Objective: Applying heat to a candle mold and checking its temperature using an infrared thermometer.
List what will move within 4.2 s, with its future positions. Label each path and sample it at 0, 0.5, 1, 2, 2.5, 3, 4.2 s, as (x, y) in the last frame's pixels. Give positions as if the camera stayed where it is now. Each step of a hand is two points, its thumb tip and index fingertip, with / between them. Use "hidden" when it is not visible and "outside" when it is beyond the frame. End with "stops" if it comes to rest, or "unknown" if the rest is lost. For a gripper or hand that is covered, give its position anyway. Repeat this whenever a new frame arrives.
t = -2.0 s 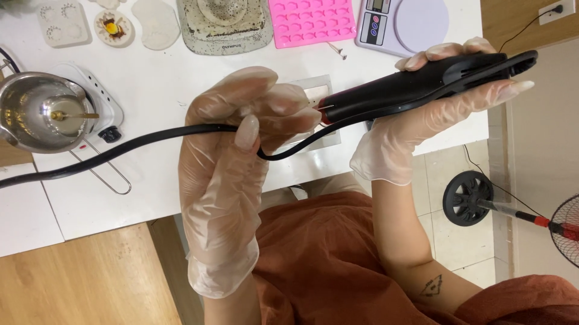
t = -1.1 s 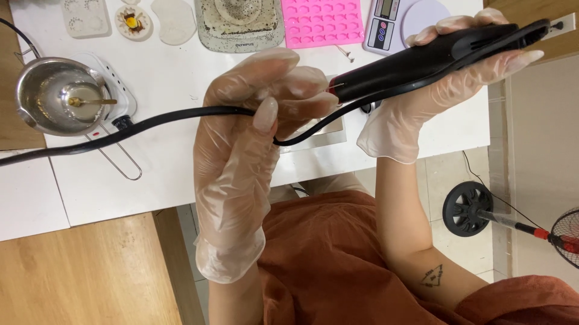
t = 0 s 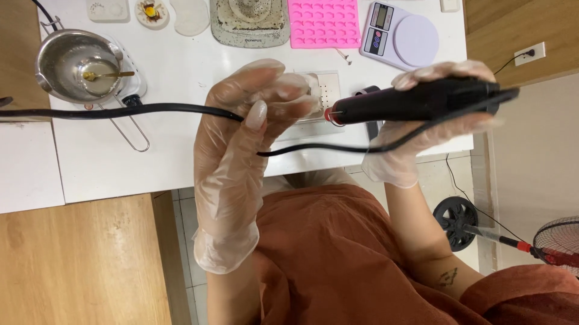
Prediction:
black heat gun with red nozzle: (412, 102) (312, 194) (307, 190) (305, 189) (304, 192) (306, 197) (299, 191)
left hand: (260, 107)/(272, 80) (172, 200)/(201, 202) (185, 191)/(214, 192) (190, 192)/(218, 191) (188, 193)/(216, 193) stops
right hand: (479, 124)/(451, 84) (300, 242)/(303, 234) (292, 234)/(293, 237) (291, 237)/(288, 237) (291, 238)/(288, 240) (293, 245)/(289, 245) (288, 241)/(283, 239)

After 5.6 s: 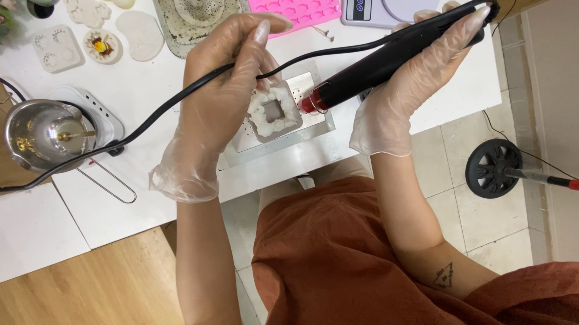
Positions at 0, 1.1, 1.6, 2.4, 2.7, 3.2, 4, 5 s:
black heat gun with red nozzle: (391, 60) (375, 43) (375, 38) (188, 45) (136, 92) (115, 113) (210, 45) (162, 81)
left hand: (264, 32)/(285, 31) (258, 27)/(280, 28) (258, 30)/(279, 28) (88, 136)/(94, 113) (88, 212)/(92, 191) (111, 209)/(121, 187) (113, 178)/(122, 153) (105, 200)/(112, 175)
right hand: (471, 31)/(438, 18) (447, 7)/outside outside (147, 11)/(169, 31) (86, 74)/(124, 91) (42, 102)/(85, 119) (200, 34)/(206, 36) (169, 90)/(159, 79)

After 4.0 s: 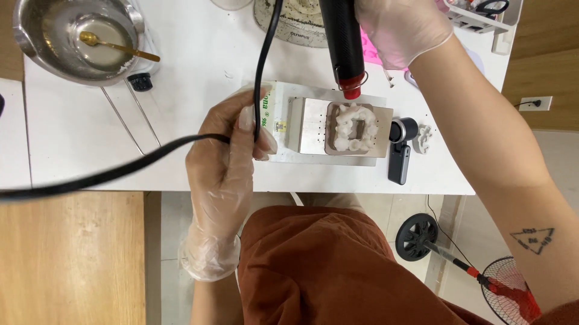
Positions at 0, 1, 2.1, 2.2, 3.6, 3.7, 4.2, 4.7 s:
black heat gun with red nozzle: (340, 23) (294, 34) (238, 132) (239, 131) (153, 224) (170, 244) (52, 239) (49, 229)
left hand: (246, 118)/(258, 94) (234, 141)/(244, 114) (235, 241)/(253, 210) (235, 241)/(254, 210) (231, 236)/(155, 209) (212, 249)/(146, 232) (86, 229)/(50, 253) (77, 227)/(32, 254)
right hand: (343, 7)/(340, 11) (298, 47)/(289, 29) (151, 119)/(170, 89) (153, 119)/(168, 80) (62, 323)/(30, 259) outside/(20, 301) outside/(285, 287) (405, 215)/(399, 191)

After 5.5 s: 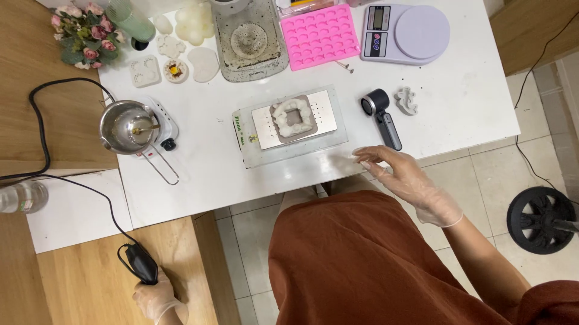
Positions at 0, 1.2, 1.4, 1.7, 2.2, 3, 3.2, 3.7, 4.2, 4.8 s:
left hand: (162, 267)/(146, 286) (276, 165)/(238, 134) (289, 153)/(254, 111) (296, 146)/(263, 99) (298, 146)/(270, 97) (297, 147)/(274, 95) (295, 145)/(273, 92) (293, 144)/(269, 93) (287, 144)/(249, 93) (249, 132)/(240, 118)
right hand: (363, 166)/(355, 155) (323, 135)/(325, 91) (318, 142)/(319, 85) (311, 148)/(307, 84) (305, 146)/(299, 82) (302, 143)/(295, 81) (301, 145)/(297, 82) (302, 148)/(299, 85) (312, 151)/(311, 86) (320, 126)/(316, 102)

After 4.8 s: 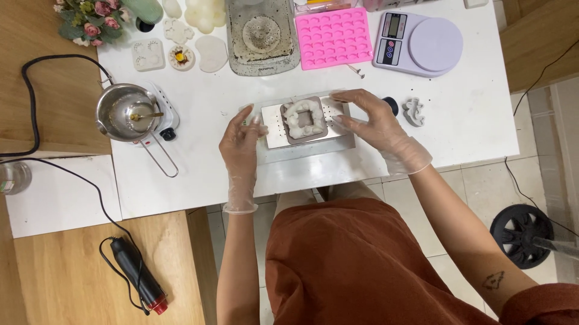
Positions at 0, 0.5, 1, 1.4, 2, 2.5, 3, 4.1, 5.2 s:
white square silicone candle mold: (305, 119) (305, 119) (305, 119) (305, 119) (300, 120) (299, 120) (297, 121) (289, 126) (296, 117)
left hand: (260, 123)/(251, 107) (257, 125)/(255, 111) (257, 128)/(255, 114) (256, 128)/(256, 115) (264, 124)/(266, 110) (269, 120)/(273, 107) (273, 123)/(274, 109) (263, 124)/(277, 116) (269, 113)/(284, 111)
right hand: (336, 123)/(333, 97) (300, 110)/(294, 97) (294, 106)/(290, 100) (290, 107)/(287, 100) (287, 108)/(284, 103) (287, 109)/(285, 104) (285, 109)/(285, 105) (281, 117)/(280, 113) (287, 106)/(286, 103)

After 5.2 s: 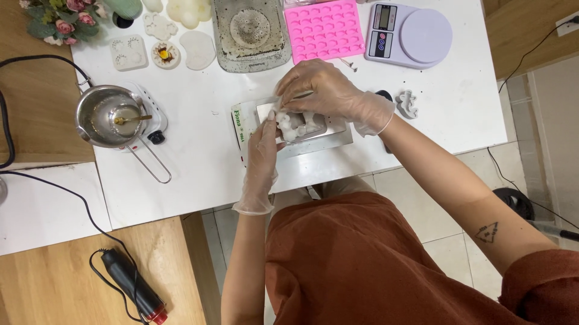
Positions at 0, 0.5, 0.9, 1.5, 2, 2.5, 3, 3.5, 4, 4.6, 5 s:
black handheld device with round head: (385, 113) (385, 113) (385, 113) (385, 113) (406, 130) (516, 160) (444, 187) (415, 161) (391, 153) (375, 156) (365, 141)
left hand: (269, 117)/(282, 114) (277, 122)/(277, 113) (277, 126)/(276, 120) (252, 148)/(244, 130) (263, 171)/(255, 155) (290, 227)/(264, 195) outside/(282, 281) (267, 137)/(260, 119) (266, 117)/(261, 98) (247, 99)/(261, 85) (307, 138)/(264, 102)
right hand: (287, 110)/(286, 106) (294, 101)/(292, 96) (297, 100)/(297, 94) (396, 109)/(408, 103) (365, 138)/(382, 132) (392, 125)/(388, 113) (360, 124)/(372, 90) (349, 122)/(361, 101) (335, 121)/(350, 106) (332, 137)/(339, 122) (341, 120)/(344, 108)

